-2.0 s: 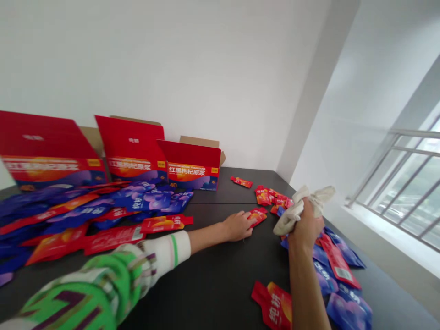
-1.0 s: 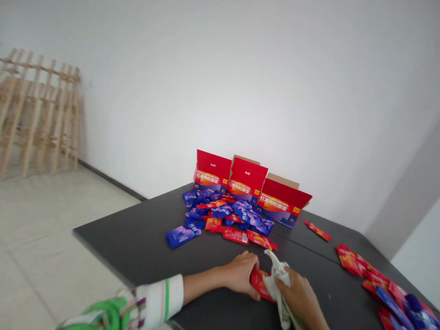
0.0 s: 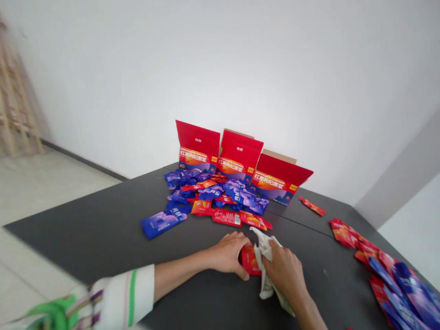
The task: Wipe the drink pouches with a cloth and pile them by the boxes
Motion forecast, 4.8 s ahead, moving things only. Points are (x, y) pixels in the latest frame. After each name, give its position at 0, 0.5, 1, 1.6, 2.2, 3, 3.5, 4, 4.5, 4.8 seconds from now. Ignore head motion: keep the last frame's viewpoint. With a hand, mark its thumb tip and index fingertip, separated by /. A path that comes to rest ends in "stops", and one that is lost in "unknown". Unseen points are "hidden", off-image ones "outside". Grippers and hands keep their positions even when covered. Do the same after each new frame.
white cloth: (265, 257) (258, 262) (256, 266) (265, 262) (268, 262) (253, 267) (267, 260) (284, 253) (271, 257) (270, 257)
red drink pouch: (252, 260) (246, 260) (244, 254) (251, 258) (252, 258) (243, 254) (254, 257) (260, 246) (257, 257) (257, 260)
left hand: (248, 284)/(252, 253) (248, 286)/(252, 255) (249, 284)/(253, 255) (251, 282)/(253, 254) (250, 280)/(254, 253) (251, 278)/(254, 254) (251, 278)/(255, 252) (254, 249)/(244, 256) (250, 252)/(242, 262) (251, 254)/(243, 261)
right hand: (261, 257)/(263, 252) (260, 259)/(261, 252) (259, 263)/(260, 257) (263, 261)/(264, 256) (264, 258)/(265, 255) (260, 257)/(262, 253) (264, 257)/(266, 252) (285, 241)/(283, 245) (266, 256)/(268, 252) (266, 256)/(267, 250)

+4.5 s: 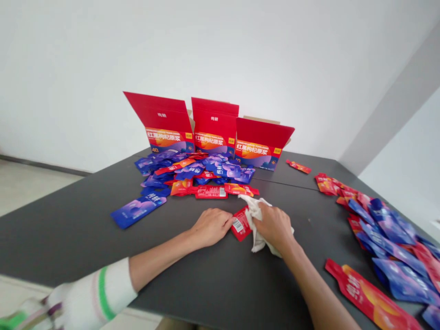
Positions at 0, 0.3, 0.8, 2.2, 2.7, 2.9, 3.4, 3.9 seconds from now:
white cloth: (256, 220) (256, 220) (242, 224) (259, 211) (239, 224) (260, 210) (240, 221) (251, 213)
right hand: (250, 220)/(253, 216) (251, 220)/(253, 214) (246, 217)/(249, 211) (253, 211)/(256, 207) (248, 217)/(249, 210) (253, 210)/(256, 208) (248, 215)/(249, 209) (249, 215)/(251, 208)

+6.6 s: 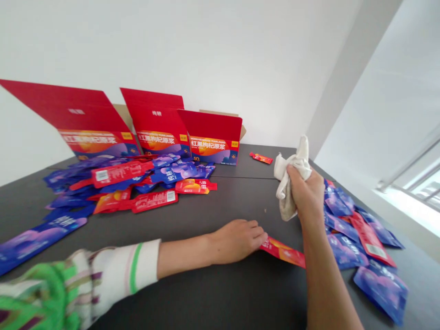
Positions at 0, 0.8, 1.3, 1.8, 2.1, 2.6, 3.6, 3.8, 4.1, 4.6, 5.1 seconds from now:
white cloth: (289, 180) (202, 238) (205, 235) (196, 243) (200, 239) (186, 258) (188, 246) (198, 235) (202, 229) (201, 230) (216, 214)
red drink pouch: (283, 252) (183, 262) (185, 267) (182, 258) (186, 251) (171, 258) (176, 254) (185, 246) (189, 243) (187, 244) (193, 242)
left hand: (261, 247)/(267, 241) (163, 270)/(179, 238) (169, 261)/(162, 267) (171, 248)/(171, 254) (173, 246)/(171, 253) (175, 246)/(173, 253) (176, 247)/(174, 253) (177, 247)/(174, 252) (178, 246)/(174, 253) (176, 245)/(173, 253) (164, 259)/(174, 265)
right hand: (292, 167)/(290, 171) (203, 232)/(210, 225) (204, 227)/(211, 224) (195, 245)/(200, 235) (201, 243)/(203, 234) (194, 250)/(197, 238) (196, 240)/(199, 229) (200, 234)/(204, 224) (202, 229)/(206, 222) (205, 225)/(208, 220) (212, 212)/(218, 210)

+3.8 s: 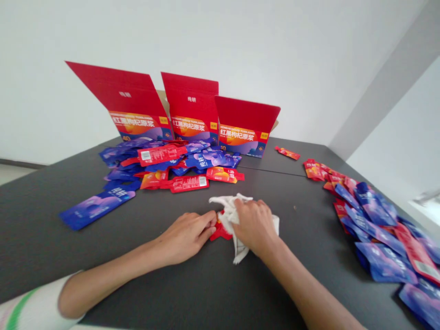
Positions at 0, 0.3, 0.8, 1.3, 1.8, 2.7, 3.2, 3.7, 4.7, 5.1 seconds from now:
white cloth: (232, 220) (235, 214) (235, 215) (251, 202) (224, 234) (241, 221) (228, 233) (210, 237) (221, 229) (223, 227)
red drink pouch: (223, 227) (226, 225) (226, 226) (233, 226) (258, 220) (195, 234) (194, 252) (191, 260) (197, 251) (199, 249)
left hand: (215, 227)/(212, 231) (216, 227)/(212, 232) (214, 226)/(211, 232) (207, 236)/(215, 243) (212, 243)/(216, 253) (212, 199)/(209, 201) (207, 251)/(216, 211) (203, 275)/(219, 216) (206, 270)/(203, 225) (206, 266)/(217, 221)
right hand: (234, 219)/(237, 211) (236, 215)/(239, 208) (238, 212)/(241, 207) (248, 200)/(253, 199) (235, 230)/(235, 220) (241, 215)/(242, 211) (231, 229)/(233, 222) (217, 241)/(215, 231) (223, 227)/(224, 222) (224, 231)/(222, 223)

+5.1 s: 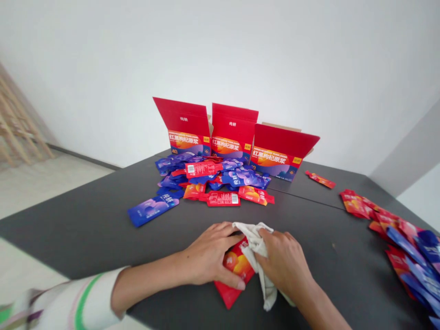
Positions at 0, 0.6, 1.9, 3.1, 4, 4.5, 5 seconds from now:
white cloth: (257, 251) (255, 251) (254, 246) (256, 245) (258, 243) (251, 251) (277, 239)
red drink pouch: (236, 270) (239, 270) (238, 256) (240, 255) (241, 254) (237, 257) (214, 193)
left hand: (244, 291)/(252, 244) (244, 301)/(251, 240) (238, 280)/(243, 246) (239, 279)/(244, 245) (239, 281)/(243, 244) (240, 280)/(247, 246) (209, 189)/(209, 181)
right hand: (258, 256)/(256, 247) (257, 252)/(255, 247) (247, 247)/(253, 241) (251, 249)/(256, 240) (256, 247)/(258, 239) (256, 250)/(256, 241) (279, 231)/(280, 224)

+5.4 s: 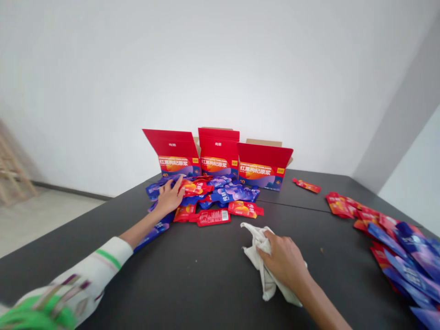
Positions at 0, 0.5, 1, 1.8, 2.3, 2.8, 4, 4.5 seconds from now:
white cloth: (261, 255) (279, 261) (298, 247) (313, 255) (246, 257) (249, 252) (249, 252) (254, 256)
red drink pouch: (307, 185) (307, 185) (315, 184) (285, 220) (233, 266) (237, 260) (233, 265) (234, 264)
left hand: (188, 188)/(183, 180) (242, 184)/(240, 165) (309, 186)/(309, 181) (263, 209)/(285, 210) (243, 283)/(244, 254) (240, 275)/(239, 251) (242, 280)/(240, 247) (244, 280)/(239, 249)
right hand: (264, 247)/(264, 241) (284, 253)/(282, 249) (308, 251)/(302, 248) (313, 244)/(312, 244) (244, 255)/(248, 249) (249, 248)/(253, 244) (250, 249)/(252, 239) (251, 248)/(253, 240)

